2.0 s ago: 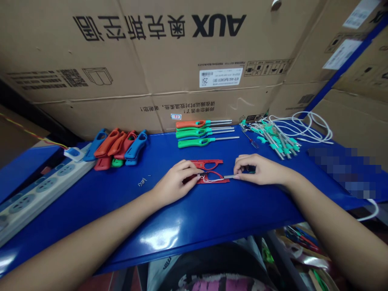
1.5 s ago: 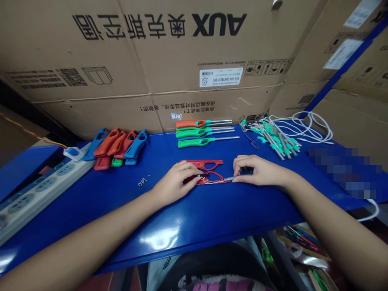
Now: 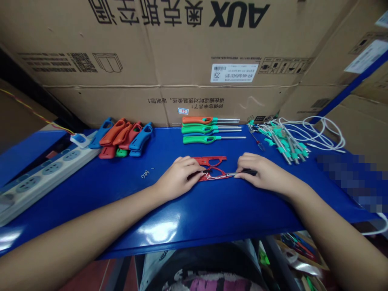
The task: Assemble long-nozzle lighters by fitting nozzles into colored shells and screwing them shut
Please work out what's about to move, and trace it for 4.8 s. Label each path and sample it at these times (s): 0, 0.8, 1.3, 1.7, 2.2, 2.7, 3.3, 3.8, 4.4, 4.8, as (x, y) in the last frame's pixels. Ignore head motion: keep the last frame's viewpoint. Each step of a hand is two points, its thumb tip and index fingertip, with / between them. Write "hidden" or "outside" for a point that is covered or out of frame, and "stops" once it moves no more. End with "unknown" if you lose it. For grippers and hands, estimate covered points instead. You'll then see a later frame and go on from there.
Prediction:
left hand: (203, 174)/(207, 171) (203, 175)/(207, 173) (203, 174)/(206, 172) (204, 174)/(206, 172) (203, 174)/(206, 173) (203, 176)/(206, 175) (203, 185)/(206, 178) (207, 185)/(211, 171) (207, 185)/(212, 174) (208, 184)/(212, 178)
right hand: (236, 175)/(239, 177) (228, 174)/(230, 172) (214, 181)/(212, 178) (220, 169)/(224, 168) (224, 167)/(226, 164) (221, 171)/(222, 170) (221, 170)/(223, 170) (217, 172)/(220, 175) (216, 173)/(219, 176) (217, 176)/(219, 178)

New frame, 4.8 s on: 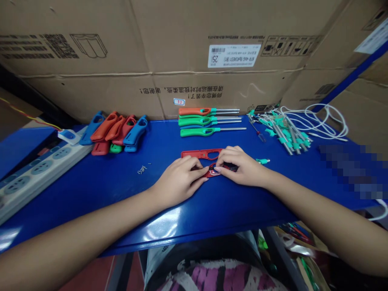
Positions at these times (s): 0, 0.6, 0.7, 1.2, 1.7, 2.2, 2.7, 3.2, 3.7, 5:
metal nozzle with green tip: (250, 164) (249, 164) (249, 164) (249, 165) (244, 166) (243, 166) (242, 169) (249, 169) stops
right hand: (217, 170)/(219, 171) (217, 175)/(224, 172) (217, 175)/(223, 173) (220, 173)/(222, 172) (224, 176)/(222, 175) (227, 173)/(225, 175) (228, 153)/(224, 154) (268, 139)/(264, 130) (270, 140)/(266, 139) (247, 154)/(246, 146)

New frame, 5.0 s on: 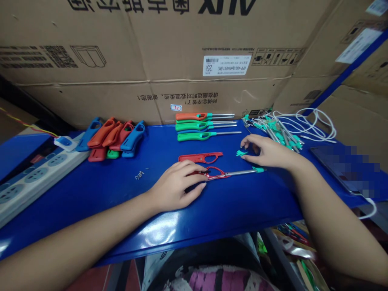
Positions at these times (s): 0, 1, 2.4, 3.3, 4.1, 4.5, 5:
red lighter shell half with wiring: (209, 174) (202, 177) (201, 179) (207, 179) (210, 177) stops
small green trigger: (241, 153) (211, 172) stops
left hand: (203, 186)/(210, 180) (202, 182)/(207, 174) (202, 183)/(208, 171) (203, 183)/(210, 174) (202, 184)/(211, 176) (201, 182)/(206, 175) (201, 182)/(206, 174)
right hand: (243, 157)/(241, 149) (219, 173)/(216, 175) (218, 176)/(215, 179) (220, 175)/(215, 179) (260, 136)/(264, 126) (271, 132)/(278, 126) (265, 123)/(265, 120)

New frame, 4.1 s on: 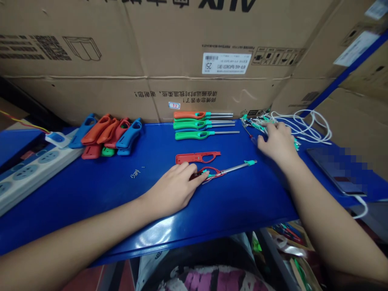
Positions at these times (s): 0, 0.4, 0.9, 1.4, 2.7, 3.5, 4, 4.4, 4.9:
red lighter shell half with wiring: (207, 176) (204, 175) (205, 175) (203, 176) (197, 178) (202, 176) stops
small metal lever: hidden hidden hidden (244, 121) (209, 169) stops
left hand: (199, 183)/(209, 175) (199, 182)/(203, 174) (198, 181)/(204, 173) (200, 183)/(204, 172) (194, 171)/(199, 170) (199, 173)/(197, 174) (199, 173)/(197, 174) (199, 174)/(197, 175) (200, 175)/(199, 176)
right hand: (259, 136)/(263, 126) (269, 132)/(276, 127) (264, 124)/(264, 120) (242, 123)/(244, 120) (211, 171)/(212, 171) (210, 172)/(206, 172) (211, 169)/(208, 170) stops

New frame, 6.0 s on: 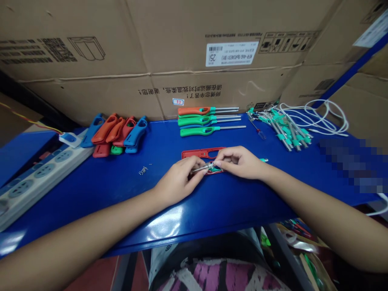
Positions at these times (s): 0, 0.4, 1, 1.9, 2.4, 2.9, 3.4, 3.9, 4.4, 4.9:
small metal lever: (212, 164) (212, 163) (211, 164) (212, 163) (211, 162) (211, 163) (205, 164) (201, 166) stops
translucent lighter gas tank: (199, 169) (199, 169) (198, 170) (199, 169) (199, 169) (198, 169) (193, 167) (190, 170) stops
left hand: (206, 171)/(205, 169) (207, 171)/(205, 170) (207, 172)/(205, 173) (207, 171)/(204, 171) (207, 172)/(203, 172) (206, 171)/(203, 171) (201, 169)/(199, 166) (197, 175)/(198, 168) (197, 172)/(198, 169) (196, 170)/(200, 170)
right hand: (213, 166)/(216, 168) (213, 165)/(215, 166) (211, 165)/(215, 168) (210, 162)/(215, 166) (210, 164)/(215, 166) (210, 162)/(215, 165) (214, 154)/(217, 159) (217, 149)/(219, 156) (214, 155)/(215, 159) (215, 174)/(201, 170)

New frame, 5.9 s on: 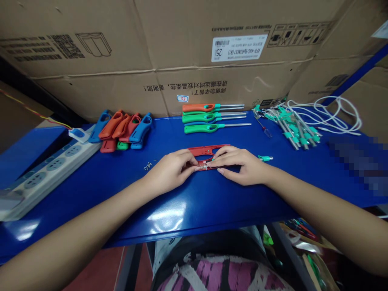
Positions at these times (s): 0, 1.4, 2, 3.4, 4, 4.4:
red lighter shell cover half: (205, 150) (205, 150) (205, 150) (206, 149) (208, 152) (208, 162)
left hand: (199, 167)/(198, 168) (204, 175)/(215, 168) (202, 172)/(216, 167) (204, 170)/(216, 166) (196, 161)/(202, 148) (196, 169)/(196, 161)
right hand: (220, 171)/(207, 168) (221, 168)/(221, 167) (224, 168)/(222, 165) (230, 152)/(222, 150) (225, 147)/(223, 147) (220, 165)/(214, 154)

